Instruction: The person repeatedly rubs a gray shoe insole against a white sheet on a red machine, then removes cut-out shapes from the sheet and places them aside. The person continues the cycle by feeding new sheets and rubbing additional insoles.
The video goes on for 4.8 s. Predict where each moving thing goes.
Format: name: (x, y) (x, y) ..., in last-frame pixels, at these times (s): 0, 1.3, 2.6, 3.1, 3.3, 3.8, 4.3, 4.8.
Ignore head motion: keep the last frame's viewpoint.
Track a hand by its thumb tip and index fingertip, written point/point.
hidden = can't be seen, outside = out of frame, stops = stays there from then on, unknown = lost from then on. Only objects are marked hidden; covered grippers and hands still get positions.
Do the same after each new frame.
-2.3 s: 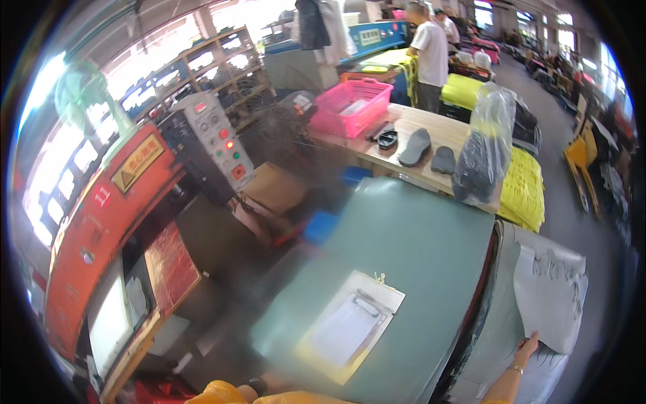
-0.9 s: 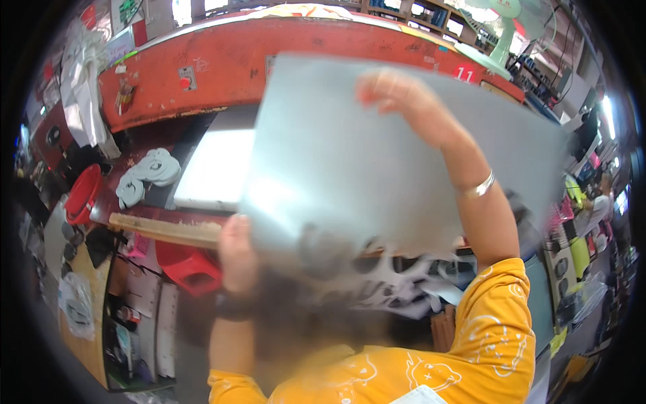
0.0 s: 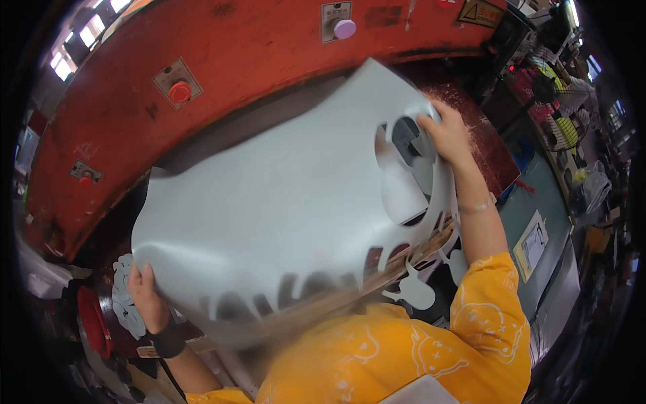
large gray material sheet: (293, 207) (280, 219) (273, 198) (273, 198) (273, 198) (273, 198) (243, 182) (242, 171)
dark gray insole-shaped cutting die: (412, 141) (437, 149) (192, 224) (179, 239) (181, 245) (162, 199) stops
sliding press table with white board and wooden edge: (277, 227) (277, 227) (277, 227) (277, 227) (277, 227) (277, 227) (207, 213) (215, 196)
left hand: (155, 269)/(157, 256) (176, 280)/(172, 271) (192, 284)/(185, 278) (192, 288)/(186, 287) (193, 288)/(187, 286) (187, 286)/(178, 277) (185, 259)/(175, 247) (168, 214)/(160, 204)
right hand: (423, 123)/(425, 110) (440, 167)/(439, 137) (208, 254)/(190, 220) (192, 267)/(180, 238) (192, 270)/(181, 242) (217, 262)/(209, 222) (255, 148)/(259, 127) (359, 15)/(390, 14)

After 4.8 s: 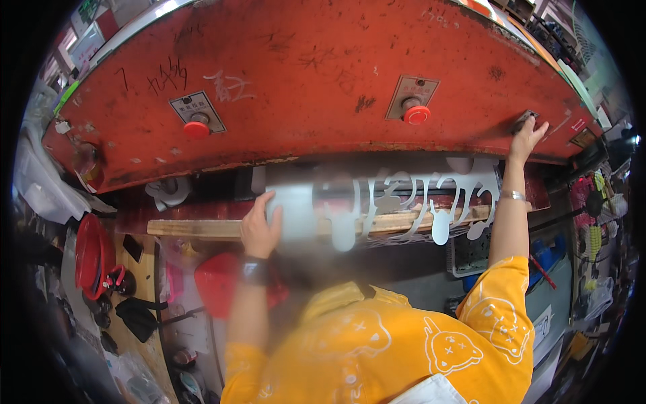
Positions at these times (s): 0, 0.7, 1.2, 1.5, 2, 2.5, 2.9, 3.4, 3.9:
large gray material sheet: (378, 197) (378, 194) (371, 215) (385, 233) (360, 254) (360, 254) (377, 209) (380, 195) (387, 196)
dark gray insole-shaped cutting die: (305, 200) (305, 200) (305, 200) (298, 219) (371, 238) (363, 213) (362, 178) hidden hidden
sliding press table with white board and wooden edge: (333, 207) (335, 204) (329, 218) (332, 241) (328, 251) (328, 251) (341, 215) (351, 207) (357, 205)
left hand: (279, 207)/(271, 192) (277, 194)/(270, 182) (287, 250)/(275, 221) (292, 301)/(277, 271) (300, 339)/(285, 310) (292, 313)/(282, 285) (281, 248)/(273, 227) (273, 205)/(267, 188) (273, 206)/(266, 190)
right hand: (531, 117)/(544, 124) (408, 222)/(415, 199) (406, 214)/(416, 183) (293, 262)/(297, 215) (370, 286)/(371, 255) (362, 256)/(363, 226) (520, 111)/(541, 115) (422, 225)/(424, 202) (414, 231)/(424, 209)

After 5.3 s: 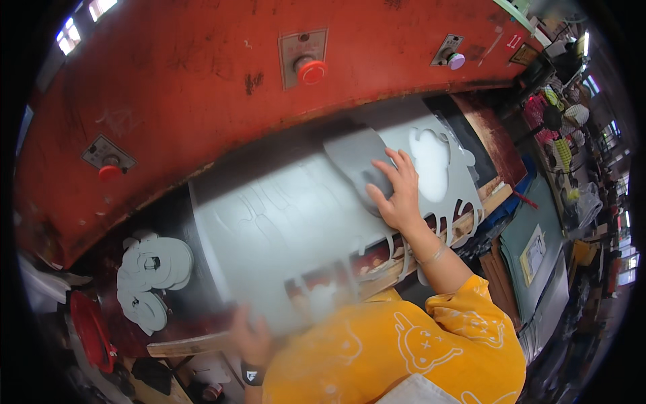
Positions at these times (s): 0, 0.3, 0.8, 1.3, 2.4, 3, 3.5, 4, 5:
large gray material sheet: (323, 217) (336, 236) (357, 247) (363, 235) (390, 305) (393, 310) (399, 294) (435, 298) (406, 286)
dark gray insole-shaped cutting die: (363, 165) (373, 189) hidden hidden (432, 291) (495, 246) (504, 230) (506, 237) (506, 237)
bunch of gray U-shaped cut-outs: hidden hidden hidden hidden hidden (426, 312) (426, 312) (426, 312) (412, 293)
sliding press table with white board and wooden edge: (303, 222) (323, 244) (343, 255) (348, 229) (348, 255) stops
left hand: (259, 317)/(244, 302) (255, 317)/(249, 318) (247, 313)/(242, 313) (237, 305)/(234, 305) (328, 397)/(323, 398) outside outside (434, 335)/(453, 316) (414, 286)/(421, 282)
right hand: (372, 192)/(377, 165) (471, 106)/(495, 99) (441, 203)/(445, 192) (410, 235)/(412, 223) (439, 315)/(439, 290) (505, 255)/(497, 236) (502, 242)/(505, 225) (479, 274)/(481, 263) (435, 334)/(436, 320)

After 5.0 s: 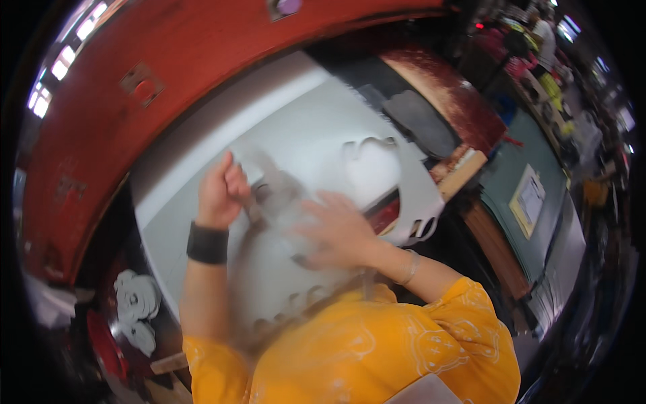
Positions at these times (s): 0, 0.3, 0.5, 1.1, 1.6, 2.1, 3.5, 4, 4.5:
large gray material sheet: (298, 202) (290, 212) (277, 211) (277, 211) (277, 211) (277, 211) (277, 211) (277, 211) (263, 211)
dark gray insole-shaped cutting die: (422, 123) (422, 123) (422, 123) (422, 123) (422, 123) (422, 123) (422, 123) (422, 123) (416, 111)
bunch of gray U-shaped cut-outs: (257, 182) (197, 145) (185, 135) (239, 257) (233, 267) (204, 231) (154, 265) (67, 282) (133, 339)
left hand: (221, 150)/(235, 149) (154, 122)/(173, 110) (118, 119)/(129, 123) (267, 301)/(264, 274) (218, 279)/(226, 246) (174, 212)/(191, 227) (120, 259)/(136, 250) (41, 279)/(49, 281) (139, 337)/(125, 328)
right hand: (312, 253)/(300, 225) (318, 247)/(301, 222) (321, 246)/(303, 222) (300, 287)/(299, 287) (300, 287)/(294, 277) (253, 272)/(237, 268) (228, 317)/(215, 313) (232, 314)/(218, 311) (288, 247)/(271, 235)

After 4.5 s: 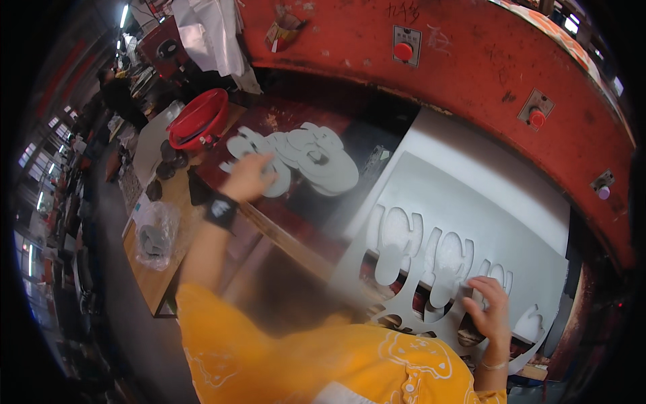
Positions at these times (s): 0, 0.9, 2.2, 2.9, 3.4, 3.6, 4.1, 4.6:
large gray material sheet: (449, 247) (463, 269) (462, 266) (462, 266) (462, 266) (462, 266) (468, 250) (475, 254)
dark gray insole-shaped cutting die: (563, 316) (567, 303) (431, 204) (439, 216) (437, 216) (437, 215) (451, 196) hidden
bunch of gray U-shaped cut-outs: (257, 164) (277, 169) stops
sliding press table with white board and wooden edge: (424, 217) (424, 217) (424, 217) (424, 217) (424, 217) (424, 217) (417, 232) (429, 222)
left hand: (271, 175)/(268, 152) (376, 221)/(372, 199) (392, 233)/(383, 203) (383, 235)/(394, 183) (380, 241)/(382, 196) (383, 238)/(387, 193) (407, 280)/(410, 268) (430, 268)/(427, 255)
right hand: (469, 303)/(475, 287) (551, 318)/(569, 308) (438, 239)/(432, 212) (458, 254)/(474, 213) (456, 264)/(473, 217) (457, 262)/(476, 213) (554, 243)/(571, 227) (609, 263)/(621, 272)

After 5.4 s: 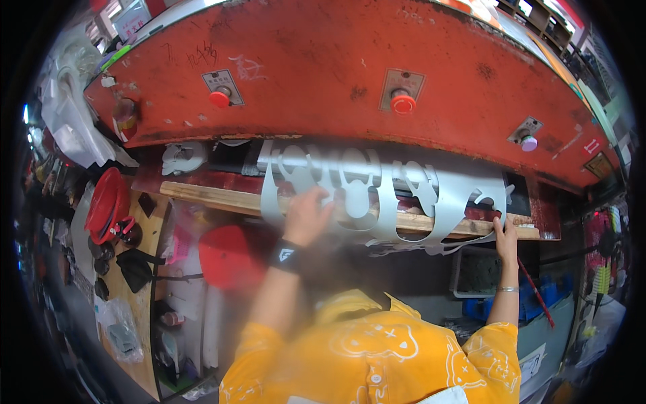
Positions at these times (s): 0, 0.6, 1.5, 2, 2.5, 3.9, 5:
large gray material sheet: (389, 187) (386, 226) (379, 261) (379, 261) (379, 261) (394, 283) (385, 341)
dark gray insole-shaped cutting die: hidden (311, 189) (377, 222) (414, 241) (415, 244) hidden (387, 315)
sliding press table with white board and wooden edge: (358, 192) (359, 214) (356, 231) (356, 231) (356, 231) (372, 279) (380, 323)
left hand: (331, 205)/(323, 194) (314, 251)/(313, 245) (309, 279)/(307, 275) (341, 269)/(344, 248) (360, 267)/(364, 239) (351, 300)/(343, 300) (327, 330)/(331, 313)
right hand: (498, 220)/(498, 221) (333, 220)/(327, 178) unknown

